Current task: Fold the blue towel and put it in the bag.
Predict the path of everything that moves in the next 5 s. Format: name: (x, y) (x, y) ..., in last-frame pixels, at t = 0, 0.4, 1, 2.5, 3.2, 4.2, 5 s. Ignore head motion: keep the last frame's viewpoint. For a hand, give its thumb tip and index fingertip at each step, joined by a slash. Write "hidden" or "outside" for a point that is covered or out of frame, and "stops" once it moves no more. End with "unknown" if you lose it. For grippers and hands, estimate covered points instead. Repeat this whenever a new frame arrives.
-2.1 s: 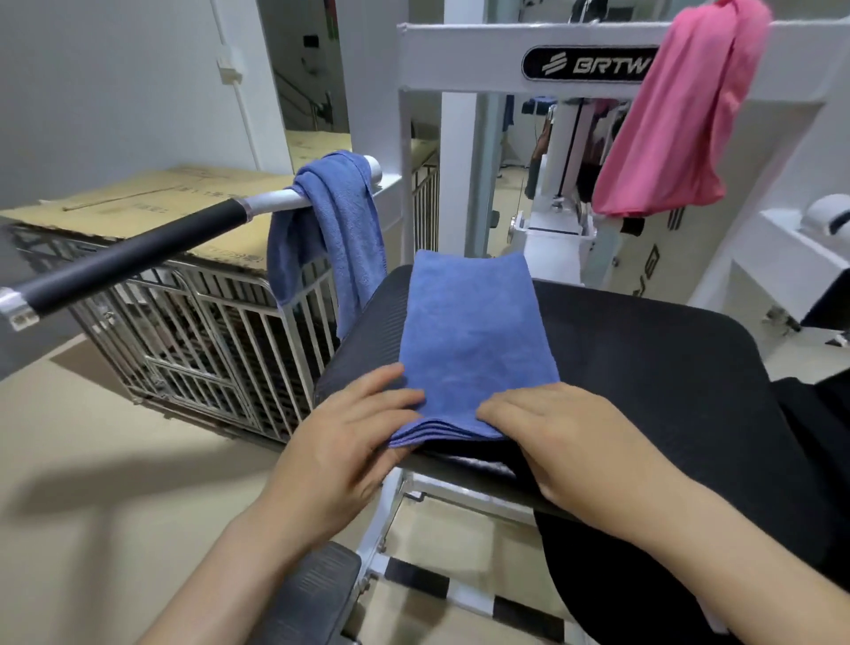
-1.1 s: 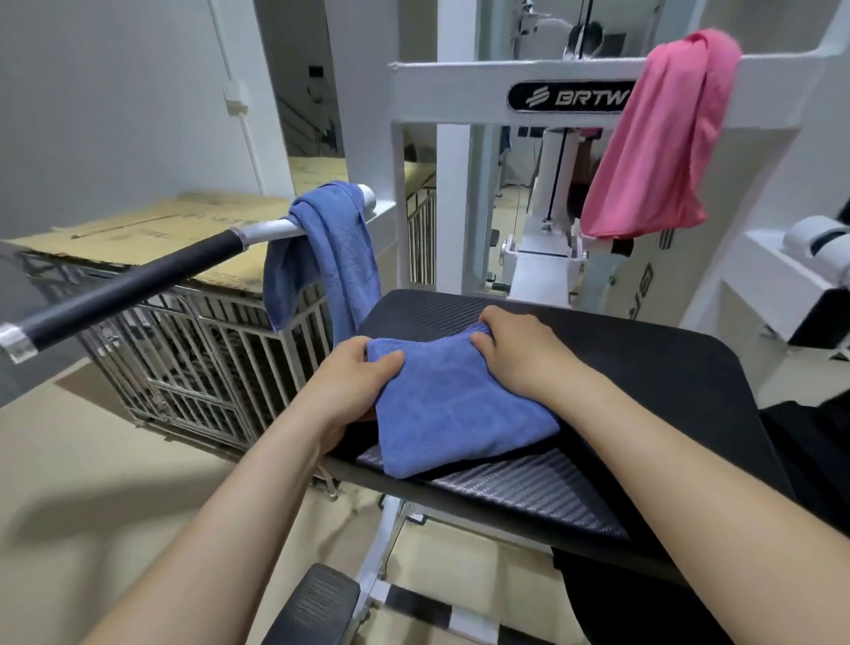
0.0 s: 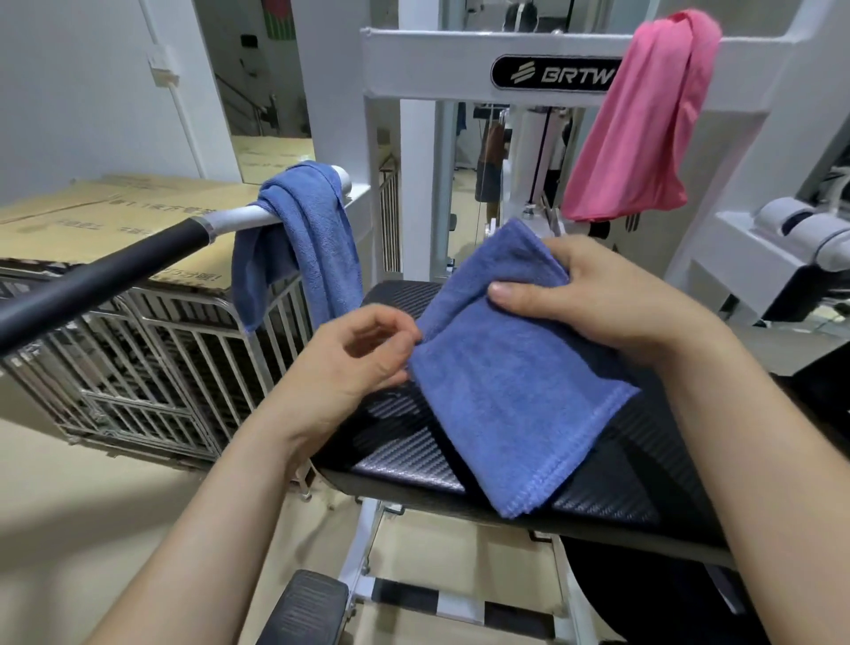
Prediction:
blue towel: (515, 372) (505, 402) (481, 386) outside outside outside outside
black backpack: (691, 592) (691, 592) (691, 592) (703, 530) outside outside outside
left hand: (435, 344)/(424, 336) (451, 355)/(445, 372) (507, 413)/(491, 347) (609, 585)/(589, 547) outside unknown
right hand: (481, 291)/(479, 290) (499, 290)/(488, 321) (511, 332)/(519, 343) outside outside outside outside/(692, 612)

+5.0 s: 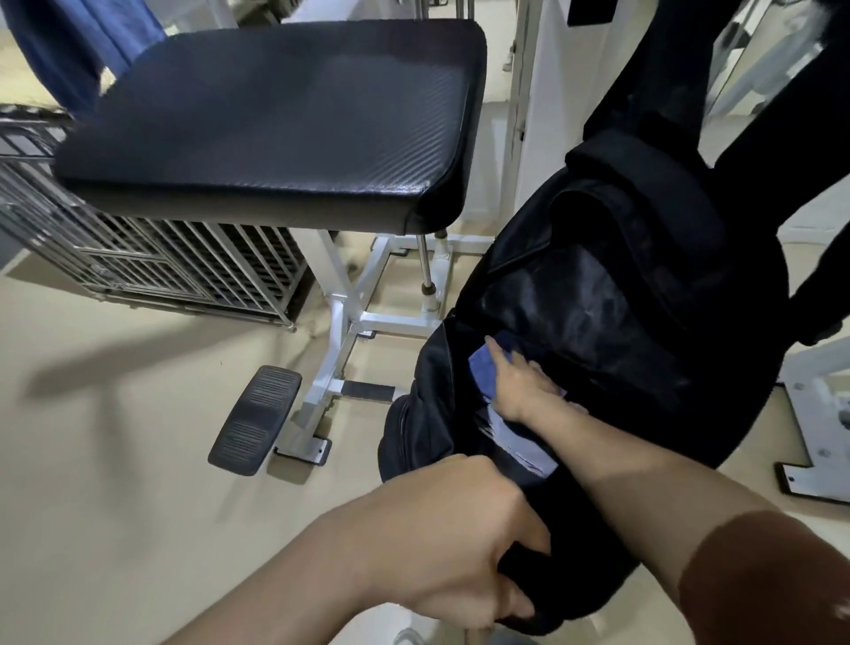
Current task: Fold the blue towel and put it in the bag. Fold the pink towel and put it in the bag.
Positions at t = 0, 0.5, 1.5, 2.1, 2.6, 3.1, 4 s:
blue towel: (489, 370) (530, 355) stops
pink towel: outside outside outside outside outside outside (1, 206)
black backpack: (591, 366) (574, 354) (631, 299) stops
left hand: (527, 583)/(497, 566) (527, 435)/(491, 444) (183, 98)/(202, 91) outside outside outside outside
right hand: (499, 396)/(494, 337) (487, 405)/(484, 433) (227, 69)/(203, 79) outside outside outside outside

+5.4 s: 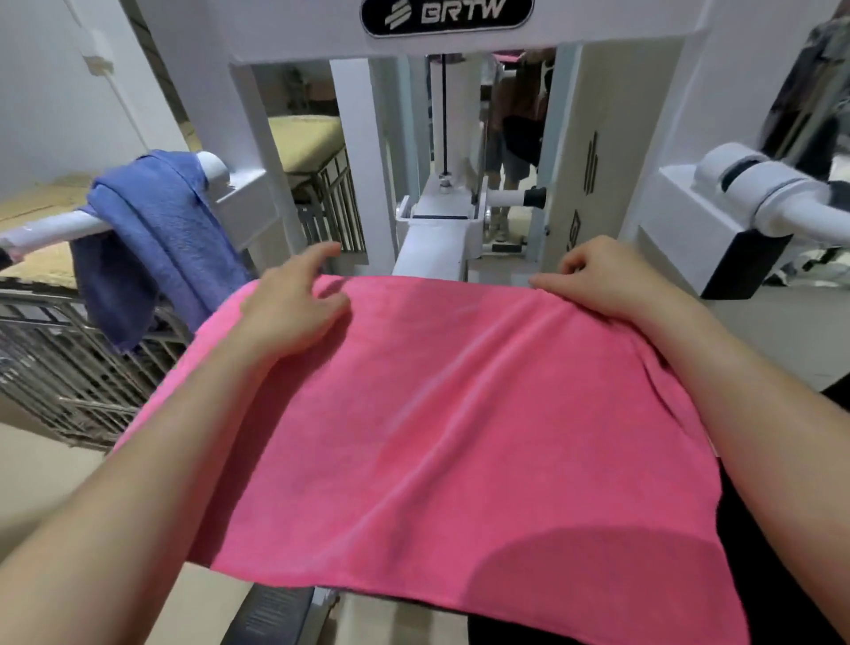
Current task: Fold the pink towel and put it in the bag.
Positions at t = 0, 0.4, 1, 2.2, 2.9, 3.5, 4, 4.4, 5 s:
pink towel: (458, 439) (411, 432) (407, 446) (425, 448) (425, 448) (425, 448) (422, 454) (407, 493) (327, 419)
black backpack: (770, 585) (770, 585) (770, 585) outside (711, 522) (674, 587) stops
left hand: (347, 294)/(337, 248) (531, 437)/(528, 400) outside outside outside outside/(704, 534) outside/(718, 631) outside (131, 544)/(85, 478)
right hand: (526, 279)/(559, 301) (610, 310)/(589, 312) (726, 360)/(736, 323) outside outside (749, 551)/(707, 462) (692, 442)/(690, 383) (756, 368)/(805, 328) (380, 324)/(370, 256)

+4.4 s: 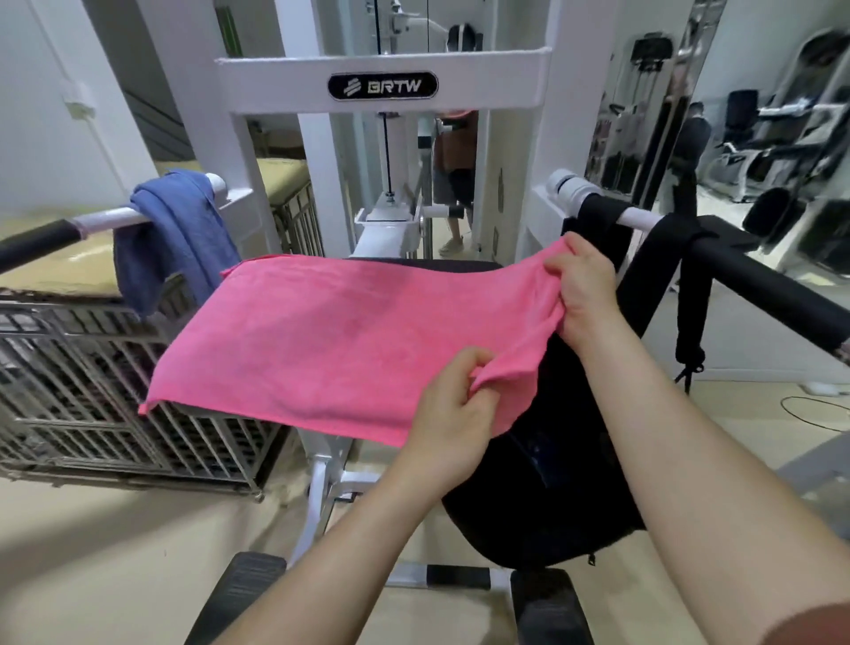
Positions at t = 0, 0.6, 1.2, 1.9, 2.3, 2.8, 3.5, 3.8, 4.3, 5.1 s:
pink towel: (365, 339) (310, 345) (322, 328) (415, 361) (411, 367) (383, 358) (366, 361) (369, 361) (287, 341) (306, 311)
left hand: (492, 382)/(518, 373) (203, 373)/(177, 334) (377, 407)/(383, 389) (364, 346)/(361, 323) (309, 331)/(326, 313) (241, 340)/(269, 317) (222, 334)/(213, 328) (229, 341)/(212, 349) (90, 304)/(96, 316) (389, 357)/(379, 344)
right hand: (542, 267)/(558, 242) (347, 265)/(340, 227) (440, 270)/(443, 262) (395, 273)/(385, 252) (343, 240)/(339, 242) (311, 242)/(307, 245) (291, 255)/(293, 252) (310, 264)/(303, 257) (225, 204)/(212, 203) (413, 243)/(396, 251)

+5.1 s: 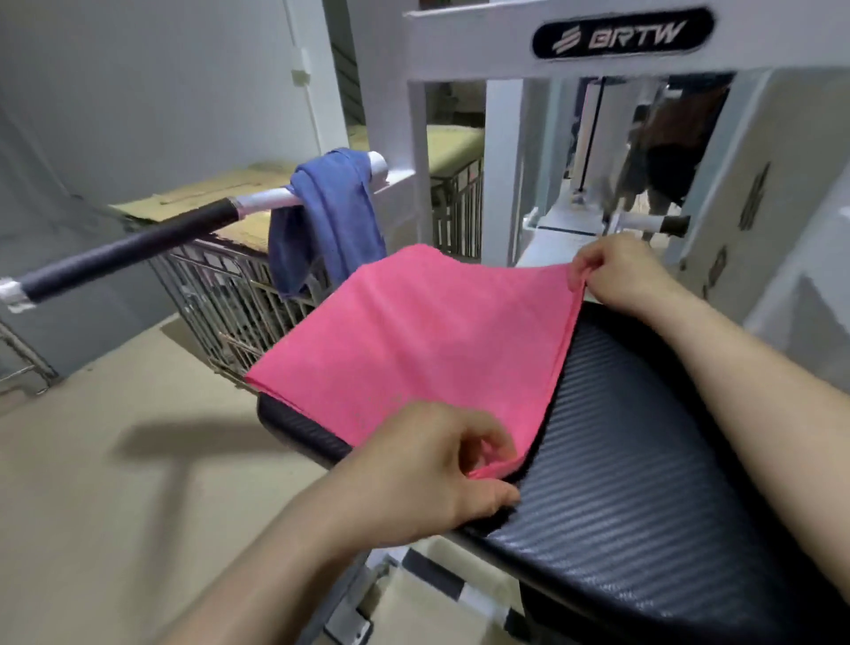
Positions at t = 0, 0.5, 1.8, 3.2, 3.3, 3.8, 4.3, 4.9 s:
pink towel: (432, 346) (481, 400) (469, 417) (442, 377) (441, 380) (443, 396) (445, 395) (407, 415)
left hand: (524, 493)/(512, 459) (583, 489)/(587, 461) (420, 272)/(396, 267) (334, 400)/(322, 378) (324, 419)/(319, 396) (283, 430)/(301, 414) (301, 461)/(349, 409) (248, 455)/(256, 468)
right hand: (598, 276)/(569, 286) (593, 294)/(595, 295) (416, 299)/(428, 274) (493, 521)/(500, 452) (513, 522)/(515, 473) (646, 576)/(610, 565) (522, 575)/(528, 514) (532, 570)/(503, 555)

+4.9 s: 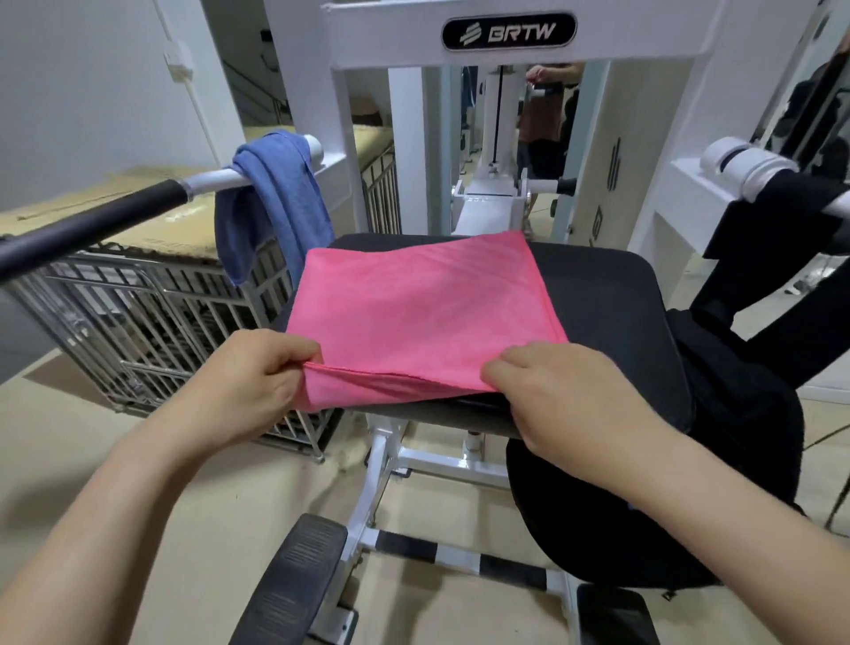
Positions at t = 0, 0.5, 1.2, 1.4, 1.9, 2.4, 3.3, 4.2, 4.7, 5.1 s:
pink towel: (422, 319) (415, 314) (411, 315) (408, 317) (426, 288) (375, 270) (432, 343) (430, 334) (387, 303) (398, 305)
left hand: (288, 379)/(296, 390) (298, 281)/(310, 296) (321, 266)/(323, 266) (321, 266)/(322, 265) (336, 273)/(333, 252) (359, 338)/(358, 324) (428, 442)/(418, 432) (432, 421)/(444, 399) (365, 286)/(379, 291) (341, 271)/(363, 258)
right hand: (533, 414)/(512, 406) (487, 237)/(484, 252) (482, 242)/(489, 250) (480, 241)/(497, 242) (493, 190)/(498, 193) (392, 334)/(377, 298) (536, 402)/(519, 394) (492, 383)/(497, 369) (437, 260)/(422, 267) (414, 235)/(426, 249)

